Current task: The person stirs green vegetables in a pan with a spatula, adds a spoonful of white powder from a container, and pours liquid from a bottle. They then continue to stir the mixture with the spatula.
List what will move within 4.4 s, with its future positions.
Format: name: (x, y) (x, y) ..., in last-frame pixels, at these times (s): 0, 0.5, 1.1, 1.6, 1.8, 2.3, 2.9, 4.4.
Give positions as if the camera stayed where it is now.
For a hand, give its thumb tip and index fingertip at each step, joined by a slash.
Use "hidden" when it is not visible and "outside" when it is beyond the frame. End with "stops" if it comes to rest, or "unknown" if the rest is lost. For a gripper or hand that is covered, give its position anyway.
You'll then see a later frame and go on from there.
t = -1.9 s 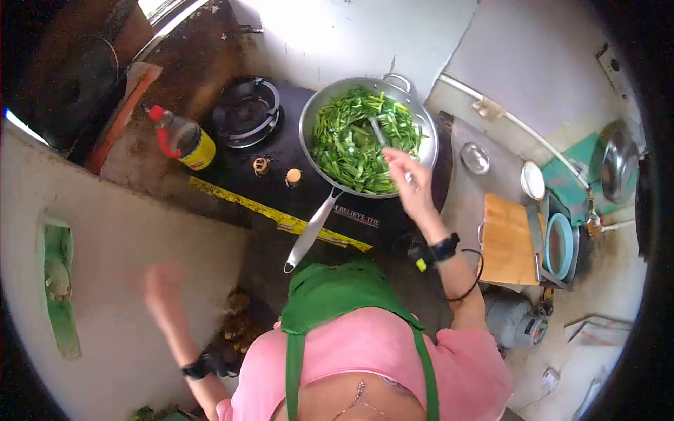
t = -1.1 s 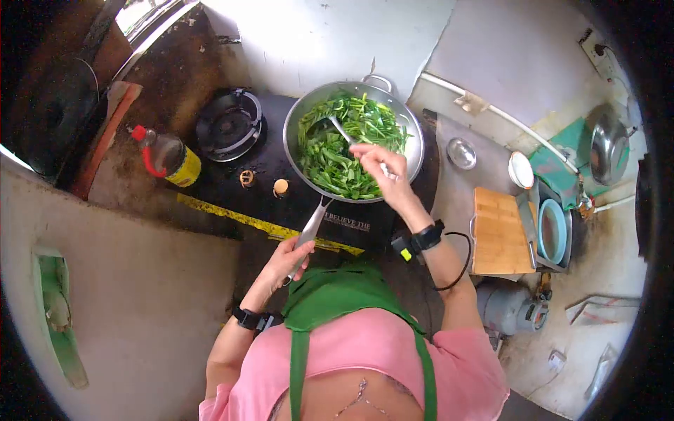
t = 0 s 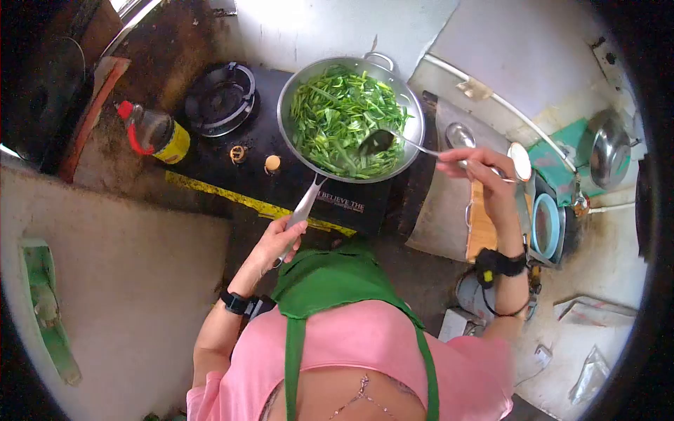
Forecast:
metal spatula: (423, 149) (353, 132) (364, 142) (405, 155) (392, 145) (388, 156) (405, 123) (390, 87)
right hand: (470, 162)/(455, 162) (382, 150)/(371, 147) (395, 145)/(382, 146) (439, 175)/(427, 172) (415, 163)/(405, 160) (416, 175)/(407, 177) (414, 134)/(406, 130) (396, 93)/(393, 94)

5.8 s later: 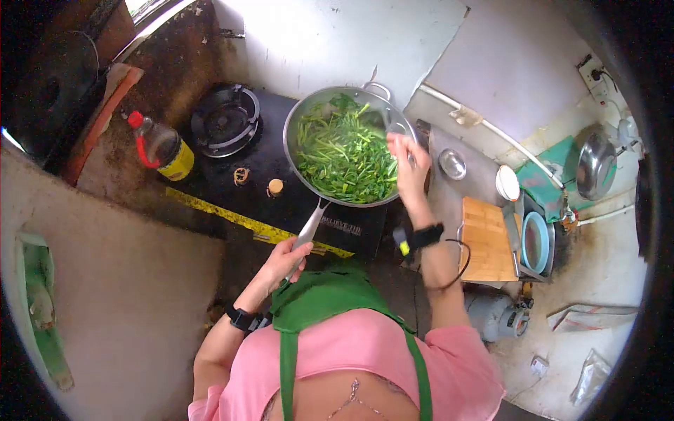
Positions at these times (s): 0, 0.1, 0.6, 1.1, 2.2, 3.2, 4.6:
metal spatula: (392, 131) (375, 153) (384, 137) (374, 162) (372, 157) (393, 145) (370, 165)
right hand: (393, 141)/(389, 142) (393, 167)/(383, 170) (390, 150)/(386, 151) (381, 179)/(379, 183) (385, 171)/(380, 171) (407, 159)/(400, 160) (397, 160)/(385, 166)

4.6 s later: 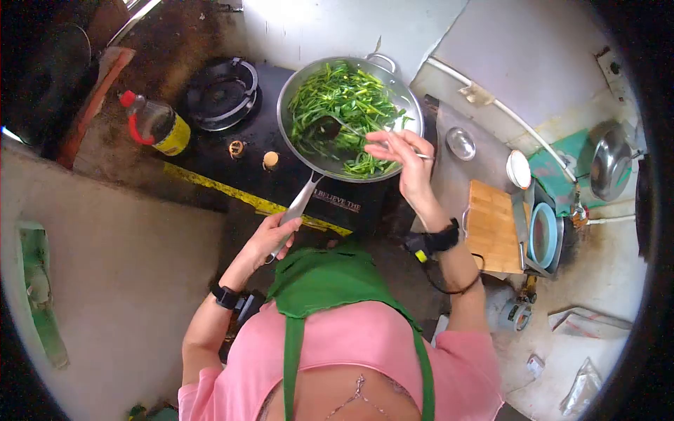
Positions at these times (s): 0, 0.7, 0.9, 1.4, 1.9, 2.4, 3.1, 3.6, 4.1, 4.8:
metal spatula: (363, 137) (431, 145) (393, 137) (385, 130) (407, 132) (371, 142) (373, 88) (383, 69) (387, 143) (400, 106)
chopped green vegetables: (345, 114) (351, 115) (351, 107) (366, 101) (382, 102) (357, 109) (332, 116) (336, 122) (353, 127) (335, 106)
left hand: (300, 220)/(295, 229) (301, 219)/(296, 227) (300, 220)/(295, 227) (300, 218)/(295, 227) (300, 216)/(293, 226) (298, 216)/(294, 228) (291, 216)/(286, 224) stops
right hand: (394, 133)/(381, 139) (464, 138)/(461, 154) (427, 130)/(419, 144) (426, 116)/(427, 133) (439, 132)/(424, 137) (368, 178)/(371, 171) (373, 83)/(367, 90) (395, 65)/(386, 67) (410, 173)/(412, 182) (391, 108)/(398, 114)

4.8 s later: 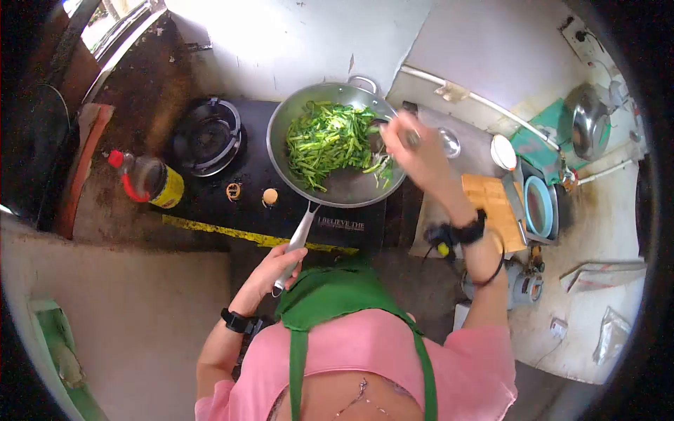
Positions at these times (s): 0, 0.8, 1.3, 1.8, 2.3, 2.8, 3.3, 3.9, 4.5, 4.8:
metal spatula: (392, 131) (375, 171) (383, 157) (366, 172) (400, 154) (386, 151) (351, 177) (334, 142) (347, 169) (387, 111)
right hand: (384, 134)/(391, 138) (386, 201)/(389, 203) (388, 178)/(386, 176) (343, 204)/(353, 206) (414, 147)/(413, 158) (396, 139)/(391, 149) (371, 200)/(375, 200) (362, 138)/(350, 144) (359, 193)/(359, 190) (384, 107)/(390, 116)

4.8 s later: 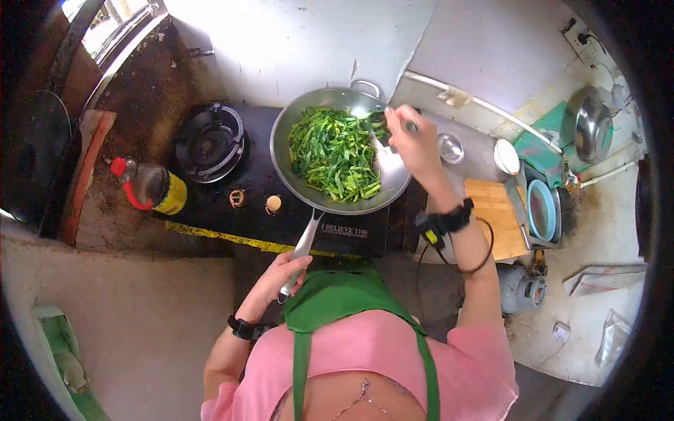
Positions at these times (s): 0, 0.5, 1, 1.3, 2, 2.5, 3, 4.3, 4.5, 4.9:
metal spatula: (391, 119) (357, 124) (344, 110) (372, 156) (361, 181) (348, 187) (364, 158) (342, 162) (349, 193) (344, 165)
chopped green vegetables: (335, 153) (326, 159) (333, 163) (351, 171) (339, 158) (342, 156) (333, 158) stops
right hand: (387, 115)/(393, 124) (378, 120)/(371, 132) (375, 99)/(368, 108) (401, 167)/(394, 170) (365, 210)/(364, 209) (351, 210)/(351, 212) (367, 176)/(363, 175) (349, 178)/(343, 177) (353, 215)/(353, 215) (347, 180)/(344, 182)

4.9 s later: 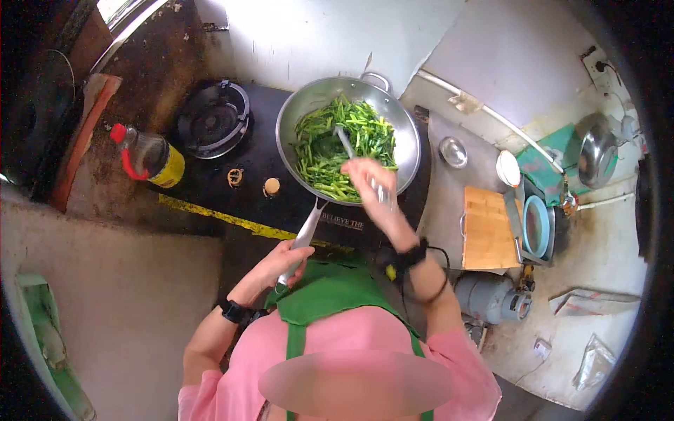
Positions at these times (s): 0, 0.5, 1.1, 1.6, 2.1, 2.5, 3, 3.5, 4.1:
metal spatula: (352, 154) (350, 167) (382, 142) (388, 154) (396, 131) (384, 164) (367, 177) (382, 159) (380, 140)
right hand: (353, 169)/(350, 171) (352, 185)/(350, 185) (387, 152)/(381, 155) (395, 172)/(389, 170) (405, 139)/(398, 141) (390, 187)/(390, 189) (376, 202)/(377, 205) (389, 176)/(388, 181) (387, 151)/(384, 156)

